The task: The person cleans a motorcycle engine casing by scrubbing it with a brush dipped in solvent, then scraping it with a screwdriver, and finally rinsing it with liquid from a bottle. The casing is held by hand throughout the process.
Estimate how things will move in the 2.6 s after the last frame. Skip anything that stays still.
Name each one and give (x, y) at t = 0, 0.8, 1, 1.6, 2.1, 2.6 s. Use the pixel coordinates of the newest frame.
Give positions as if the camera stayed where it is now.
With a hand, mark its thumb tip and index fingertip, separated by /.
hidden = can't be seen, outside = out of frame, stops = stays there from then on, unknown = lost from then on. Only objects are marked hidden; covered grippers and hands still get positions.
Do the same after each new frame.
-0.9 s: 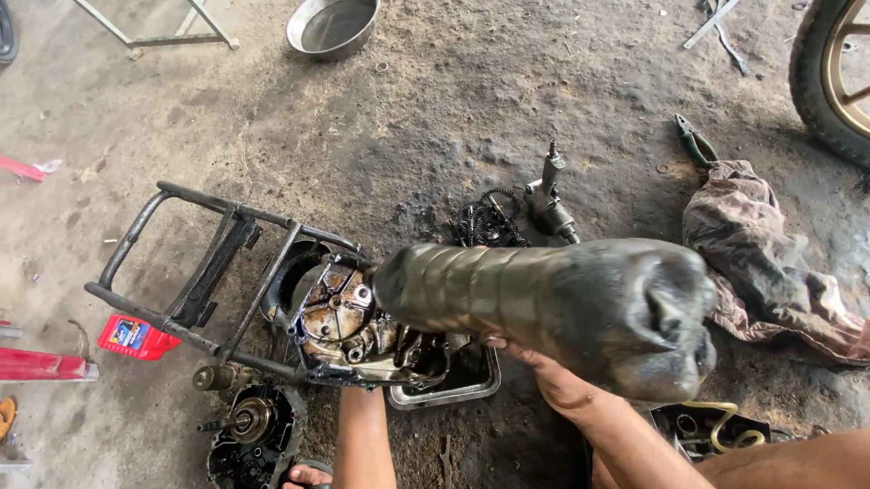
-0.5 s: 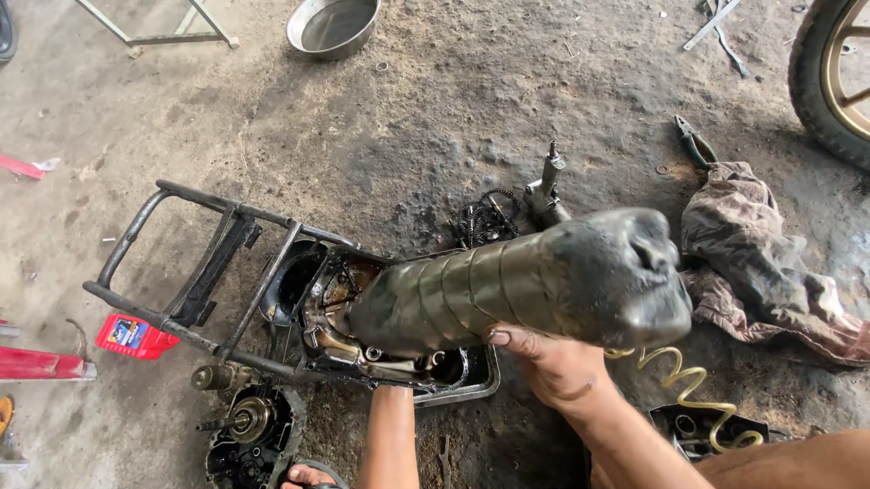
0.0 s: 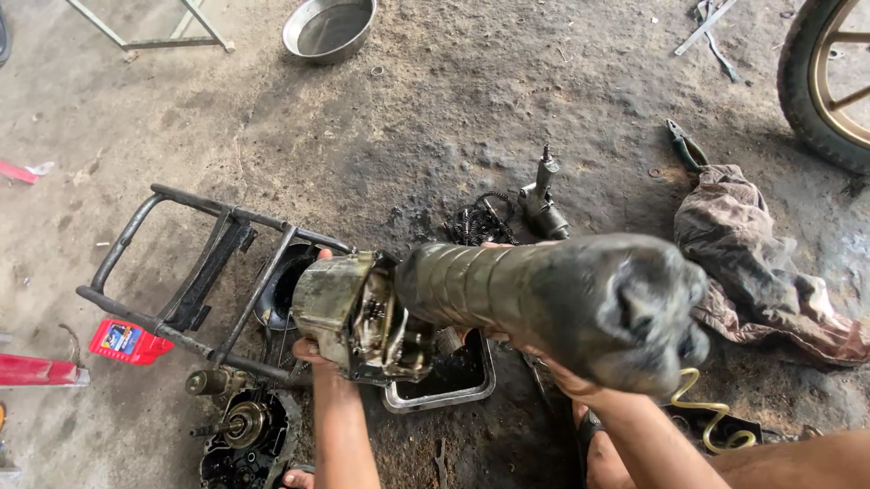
metal engine casing: (359, 315) (323, 304) (325, 304) (320, 306) (309, 312) (327, 311)
grimy plastic bottle: (555, 302) (537, 279) (526, 283) (531, 306) (510, 296) (511, 304)
left hand: (306, 351)/(325, 259) (290, 338)/(296, 229) (292, 337)/(297, 225) (290, 340)/(292, 229) (261, 345)/(271, 235) (286, 349)/(295, 236)
right hand: (511, 340)/(502, 306) (503, 329)/(496, 302) (498, 334)/(486, 316) (505, 347)/(507, 305) (495, 353)/(489, 328) (497, 360)/(487, 326)

